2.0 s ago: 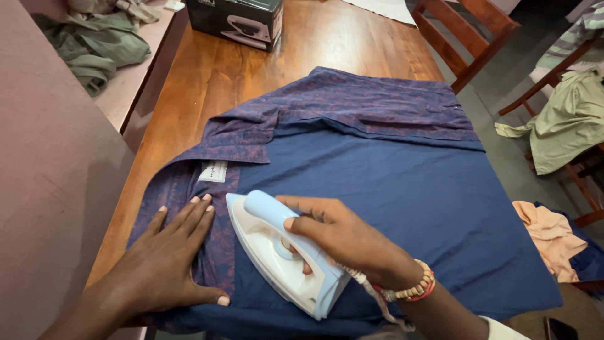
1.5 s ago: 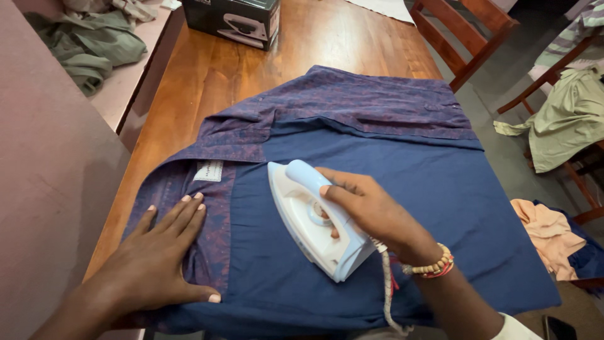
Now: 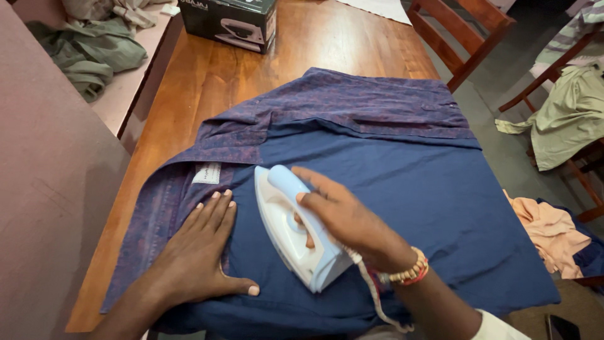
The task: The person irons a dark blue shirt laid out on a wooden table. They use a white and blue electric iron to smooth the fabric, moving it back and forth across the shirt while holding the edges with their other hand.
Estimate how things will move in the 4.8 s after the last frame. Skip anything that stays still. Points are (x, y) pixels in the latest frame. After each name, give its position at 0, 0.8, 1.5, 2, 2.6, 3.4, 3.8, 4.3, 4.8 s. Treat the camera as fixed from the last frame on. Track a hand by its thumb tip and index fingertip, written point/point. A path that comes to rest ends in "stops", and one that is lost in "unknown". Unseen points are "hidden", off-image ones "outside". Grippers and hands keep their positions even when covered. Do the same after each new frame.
white and blue electric iron: (300, 227) (347, 236) (406, 263) (398, 270) (306, 245) (326, 206) (359, 232) (385, 215) (409, 213)
left hand: (256, 292)/(232, 199) (254, 292)/(230, 199) (254, 292)/(228, 199) (252, 288)/(228, 195) (250, 285)/(226, 193) (249, 288)/(226, 196) (249, 288)/(226, 196) stops
right hand: (299, 197)/(289, 176) (356, 212)/(328, 191) (429, 251)/(393, 234) (420, 256)/(382, 229) (306, 221)/(291, 198) (325, 178)/(316, 154) (366, 215)/(339, 192) (396, 190)/(374, 166) (422, 191)/(400, 168)

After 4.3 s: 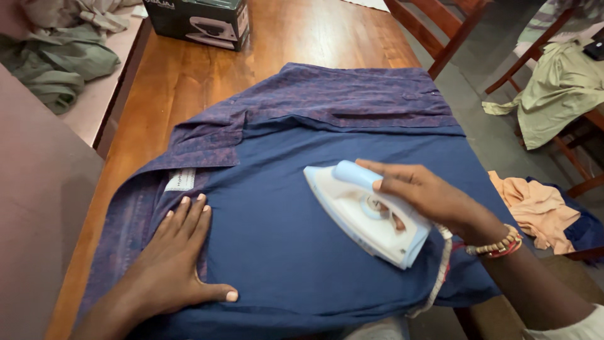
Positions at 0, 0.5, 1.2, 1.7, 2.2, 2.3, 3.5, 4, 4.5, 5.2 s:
white and blue electric iron: (370, 212) (394, 209) (435, 200) (465, 197) (493, 201) (499, 197) (306, 255) (276, 252) (272, 227) (316, 215)
right hand: (379, 187)/(356, 164) (406, 186)/(383, 164) (444, 171)/(430, 155) (479, 170)/(468, 154) (508, 174)/(497, 158) (518, 172)/(508, 156) (315, 234)/(301, 198) (266, 230)/(261, 194) (266, 203)/(259, 171) (318, 189)/(311, 163)

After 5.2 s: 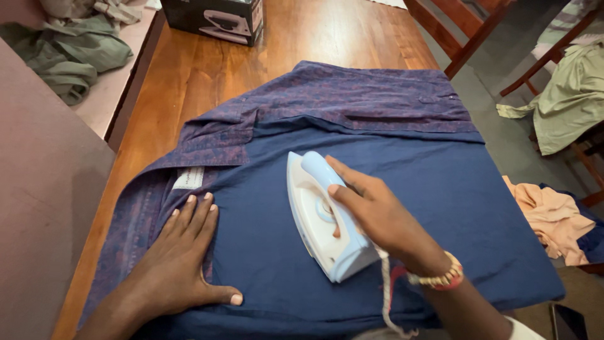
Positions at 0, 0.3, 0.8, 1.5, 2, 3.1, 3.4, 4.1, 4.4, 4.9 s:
white and blue electric iron: (327, 215) (351, 211) (377, 218) (422, 202) (458, 200) (482, 184) (372, 155) (459, 92) (548, 134) (573, 139)
dark blue shirt with purple pattern: (328, 203) (328, 203) (328, 203) (328, 203) (328, 203) (315, 207) (312, 214) (324, 223) stops
left hand: (239, 302)/(214, 206) (240, 301)/(215, 204) (240, 301)/(215, 203) (236, 299)/(214, 204) (236, 297)/(214, 202) (206, 285)/(211, 247) (208, 303)/(211, 282) (247, 214)/(229, 176) (240, 194)/(225, 169) (234, 188)/(223, 175)
right hand: (330, 190)/(324, 162) (358, 189)/(350, 164) (389, 195)/(381, 170) (431, 181)/(425, 161) (470, 175)/(461, 159) (501, 179)/(501, 161) (391, 201)/(378, 175) (451, 184)/(456, 155) (486, 203)/(511, 191) (470, 211)/(507, 194)

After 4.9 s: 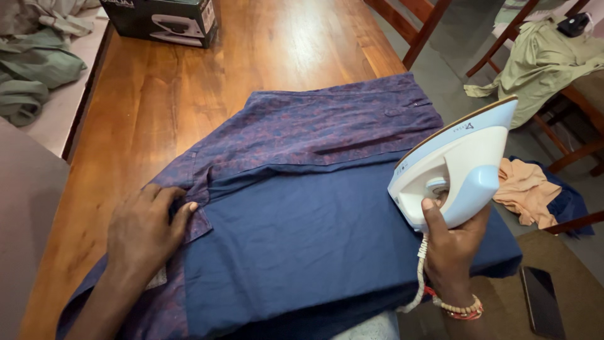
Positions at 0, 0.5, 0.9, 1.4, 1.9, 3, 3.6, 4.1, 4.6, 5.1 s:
white and blue electric iron: (451, 170) (461, 199) (465, 243) stops
dark blue shirt with purple pattern: (288, 231) (293, 230) (294, 232) (295, 233) (295, 229) (290, 222) (285, 220) (292, 221) (291, 221) (296, 217)
left hand: (194, 207)/(181, 194) (169, 175)/(154, 174) (148, 162)/(131, 163) (124, 161)/(106, 161) (111, 159)/(95, 162) (111, 154)/(91, 142) (208, 171)/(198, 143) (171, 126)/(165, 132) (160, 121)/(166, 136) (176, 130)/(159, 114)
right hand: (425, 203)/(458, 183) (423, 242)/(440, 225) (526, 208)/(520, 201) (438, 153)/(430, 140) (461, 80)/(461, 79) (398, 132)/(396, 126) (409, 159)/(402, 136) (410, 129)/(406, 106) (421, 96)/(418, 100) (423, 73)/(421, 57)

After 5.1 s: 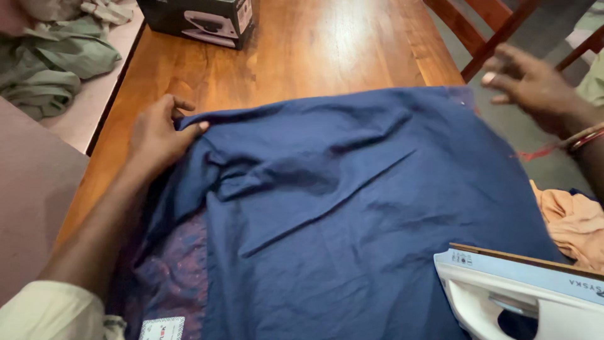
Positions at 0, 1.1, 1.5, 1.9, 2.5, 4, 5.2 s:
white and blue electric iron: (521, 298) (521, 298) (521, 298) (521, 298) (521, 298) (563, 264) (226, 281)
dark blue shirt with purple pattern: (321, 227) (310, 228) (314, 229) (315, 231) (314, 221) (328, 235) (315, 248)
left hand: (205, 125)/(190, 107) (168, 136)/(167, 135) (170, 119)/(161, 116) (193, 126)/(178, 101) (307, 115)/(290, 108) (201, 210)/(167, 191) (157, 208)/(145, 196)
right hand: (489, 77)/(488, 57) (452, 157)/(443, 129) (453, 157)/(447, 129) (495, 138)/(494, 118) outside (567, 298)/(579, 276) (210, 248)/(213, 237)

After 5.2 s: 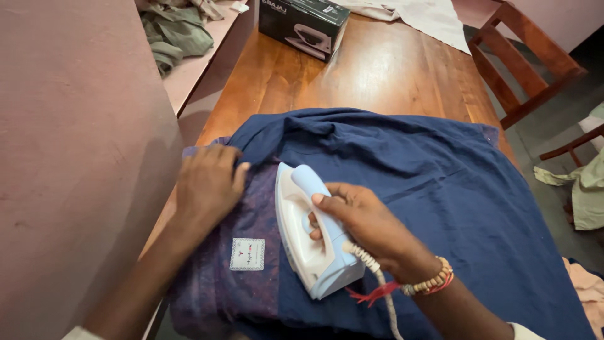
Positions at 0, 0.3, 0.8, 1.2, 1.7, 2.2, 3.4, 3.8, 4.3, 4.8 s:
white and blue electric iron: (314, 231) (323, 229) (350, 218) (295, 257) (273, 241) (276, 244) (290, 197) (271, 234) (281, 193) (284, 184)
dark blue shirt with purple pattern: (373, 227) (361, 223) (352, 223) (351, 222) (354, 223) (353, 218) stops
left hand: (246, 168)/(236, 157) (226, 156)/(214, 150) (186, 142)/(187, 138) (194, 138)/(192, 130) (202, 138)/(200, 133) (200, 139)/(192, 138) (202, 140)/(187, 144) stops
right hand: (315, 199)/(305, 196) (328, 199)/(316, 188) (356, 189)/(348, 179) (294, 239)/(281, 215) (265, 206)/(257, 205) (280, 155)/(284, 136) (279, 186)/(273, 144) (262, 227)/(240, 185) (272, 184)/(261, 144) (270, 168)/(266, 130)

